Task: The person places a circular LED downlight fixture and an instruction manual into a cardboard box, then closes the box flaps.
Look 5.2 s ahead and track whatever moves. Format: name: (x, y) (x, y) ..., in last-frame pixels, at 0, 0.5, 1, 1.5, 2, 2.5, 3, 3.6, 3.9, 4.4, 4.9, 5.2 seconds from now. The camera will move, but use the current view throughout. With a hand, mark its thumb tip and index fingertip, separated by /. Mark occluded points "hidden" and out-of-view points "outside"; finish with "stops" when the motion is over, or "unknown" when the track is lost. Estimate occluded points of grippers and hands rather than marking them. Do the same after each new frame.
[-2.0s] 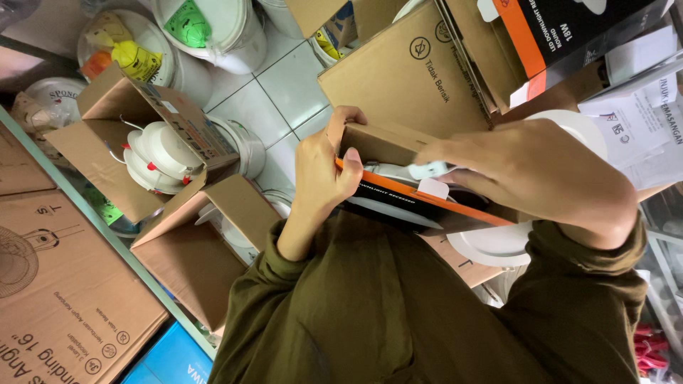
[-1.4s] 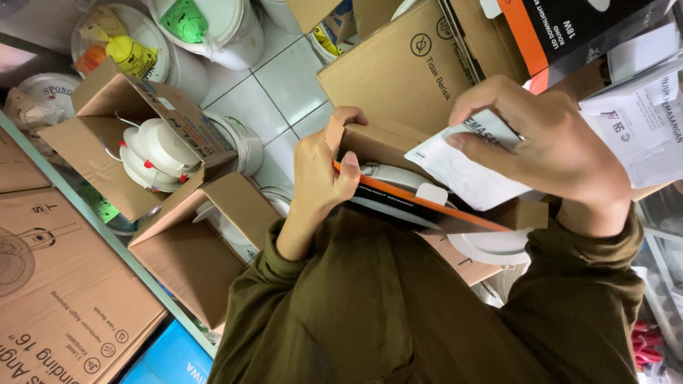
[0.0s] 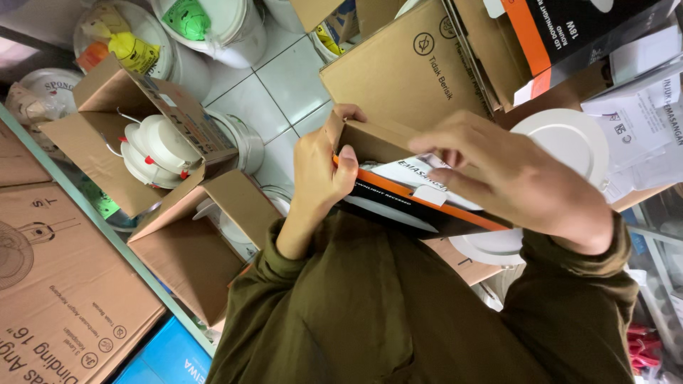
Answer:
black and orange downlight box: (411, 190) (401, 169) (396, 159) (399, 158) (398, 157) (400, 164) (410, 168) (409, 167) (414, 158) (408, 150) stops
white folded instruction manual: (418, 177) (395, 186) (375, 185) (363, 186) hidden hidden hidden hidden hidden hidden hidden hidden
left hand: (355, 143)/(356, 119) (340, 147)/(346, 113) (323, 155)/(329, 114) (327, 160)/(330, 117) (303, 161)/(315, 120) (272, 200)/(309, 133) (321, 161)/(307, 121) (329, 176)/(325, 158) (333, 175)/(326, 162) (329, 165)/(322, 157) (328, 172)/(318, 157) (334, 166)/(326, 161)
right hand: (426, 181)/(414, 147) (416, 200)/(425, 187) (427, 201)/(423, 187) (408, 196)/(388, 185) (463, 208)/(450, 191) (518, 196)/(508, 143) (503, 182)/(533, 154) (488, 191)/(513, 186) (469, 173)/(460, 176) (450, 195)/(455, 185) (459, 182)/(474, 170) (465, 174)/(474, 172)

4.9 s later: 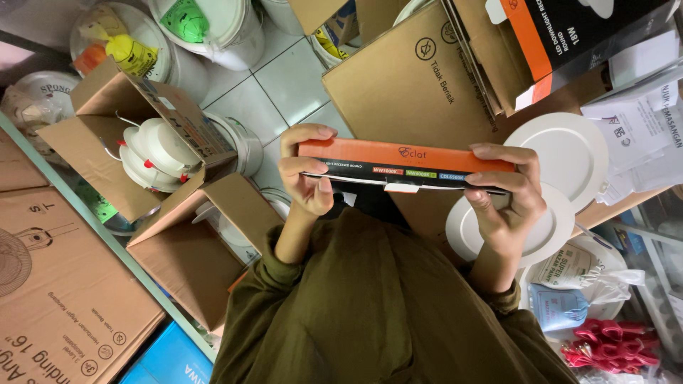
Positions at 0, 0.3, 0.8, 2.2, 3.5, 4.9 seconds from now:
black and orange downlight box: (408, 165) (409, 161) (411, 167) (406, 166) (406, 166) (408, 151)
left hand: (329, 177)/(319, 162) (336, 172)/(328, 166) (359, 173)/(333, 175) (398, 194)/(391, 189) (373, 176)/(324, 125) (357, 165)/(325, 119)
right hand: (461, 188)/(476, 176) (466, 181)/(475, 178) (450, 183)/(470, 191) (439, 197)/(450, 186) (430, 193)/(454, 182) (442, 181)/(482, 145)

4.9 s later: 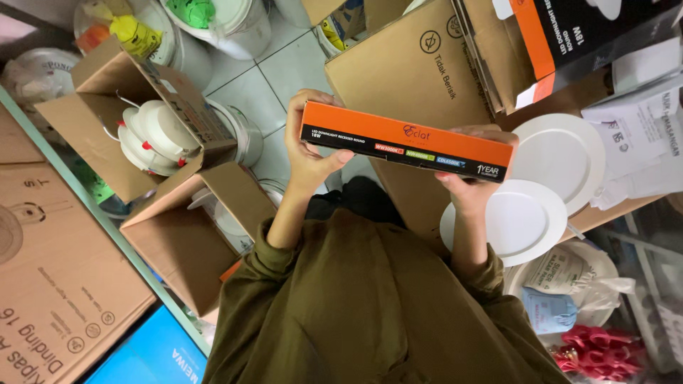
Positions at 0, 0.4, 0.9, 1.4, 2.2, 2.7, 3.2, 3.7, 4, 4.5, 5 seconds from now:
black and orange downlight box: (406, 142) (401, 140) (401, 171) (325, 226) outside (72, 369) (98, 335) (120, 300) (124, 296) (119, 204) (119, 204)
left hand: (354, 152)/(325, 104) (350, 153)/(322, 105) (342, 208)/(301, 159) (235, 290)/(199, 257) (112, 318)/(94, 323) (159, 296)/(153, 295) (208, 270)/(188, 273) (214, 261)/(202, 256) (199, 263)/(193, 261) (162, 261)/(153, 255) (233, 244)/(235, 224)
right hand: (438, 174)/(479, 140) (438, 175)/(477, 140) (438, 202)/(485, 143) (341, 260)/(356, 219) (171, 306)/(154, 290) (215, 290)/(203, 273) (205, 280)/(199, 270) (211, 268)/(209, 258) (221, 261)/(209, 254) (183, 261)/(168, 251) (326, 219)/(320, 212)

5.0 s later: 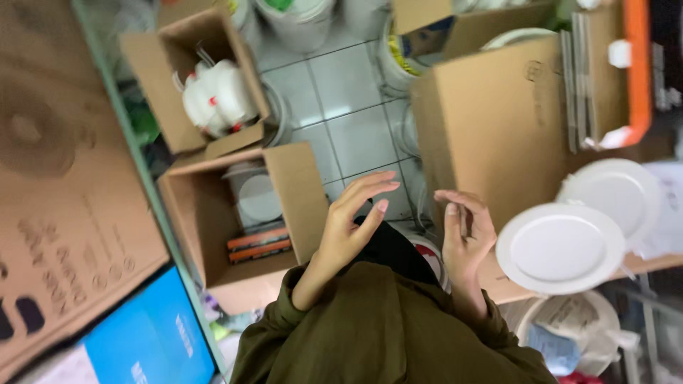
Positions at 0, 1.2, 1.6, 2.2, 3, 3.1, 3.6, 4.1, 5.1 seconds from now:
black and orange downlight box: (653, 64) (653, 64) (658, 76) (518, 110) (427, 163) (425, 158) (457, 173) (464, 189) (451, 197)
left hand: (384, 203)/(392, 186) (578, 108)/(580, 72) (586, 118)/(578, 71) (480, 65)/(505, 84) (367, 174)/(374, 128) (373, 159)/(371, 130) (398, 148)/(389, 145) (412, 162)/(411, 147) (372, 135)/(405, 138)
right hand: (452, 206)/(451, 197) (648, 135)/outside (659, 116)/outside (591, 192)/(616, 161) (498, 173)/(507, 154) (501, 175)/(504, 163) (529, 196)/(535, 186) (530, 205)/(540, 201) (508, 216)/(575, 163)

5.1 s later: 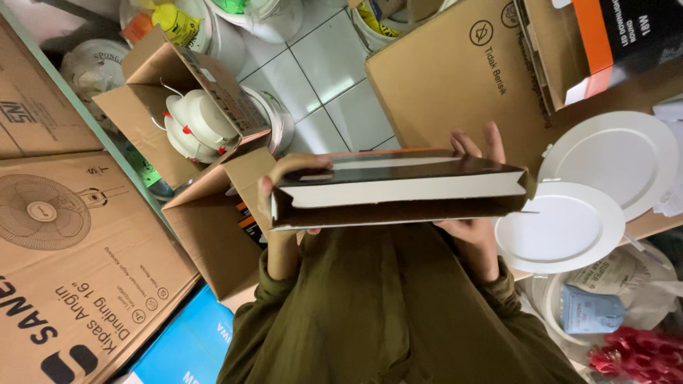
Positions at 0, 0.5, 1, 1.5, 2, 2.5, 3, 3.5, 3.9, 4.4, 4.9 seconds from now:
black and orange downlight box: (397, 192) (410, 211) (411, 199) (422, 196) (412, 197) (413, 196) (404, 203) (400, 181) (401, 148) (404, 143) (397, 132)
left hand: (261, 181)/(314, 159) (336, 271)/(294, 230) (349, 263)/(294, 201) (323, 226)/(315, 205) (313, 211)/(305, 190) (321, 206)/(319, 198) (321, 213)/(287, 211) (331, 211)/(311, 222) (363, 197)/(317, 169) (359, 177)/(318, 181) (340, 186)/(306, 178)
right hand: (432, 217)/(495, 142) (480, 254)/(531, 213) (491, 252)/(528, 216) (538, 207)/(503, 181) (506, 184)/(517, 183) (536, 215)/(497, 194) (459, 211)/(491, 193) (461, 186)/(505, 191) (469, 174)/(510, 186) (466, 171)/(497, 178) (470, 206)/(527, 140)

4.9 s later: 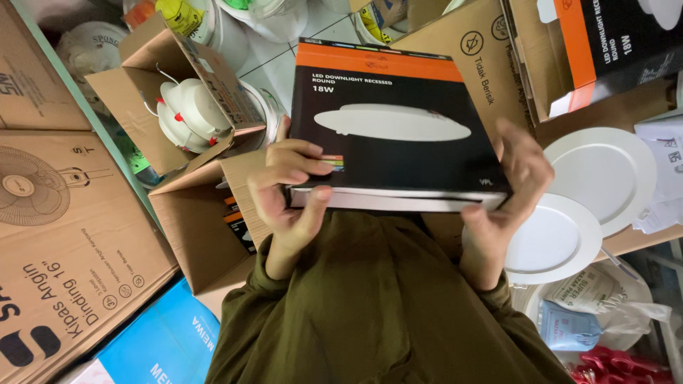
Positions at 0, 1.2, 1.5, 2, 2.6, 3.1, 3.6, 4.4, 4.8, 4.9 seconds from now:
black and orange downlight box: (393, 128) (388, 125) (386, 124) (390, 128) (417, 110) (380, 158) (396, 164) (401, 170) (379, 172) (375, 164)
left hand: (333, 181)/(301, 169) (314, 165)/(307, 171) (311, 177)/(303, 169) (356, 211)/(330, 194) (294, 212)/(261, 123) (276, 176)/(287, 112) (230, 196)/(281, 189) (287, 177)/(283, 116) (293, 193)/(269, 151) (286, 196)/(264, 165)
right hand: (458, 209)/(517, 150) (454, 185)/(483, 154) (458, 188)/(484, 156) (477, 205)/(493, 164) (467, 166)/(485, 123) (447, 194)/(468, 162) (456, 184)/(476, 172) (488, 164)/(478, 148) (498, 177)/(491, 139) (520, 208)/(491, 147)

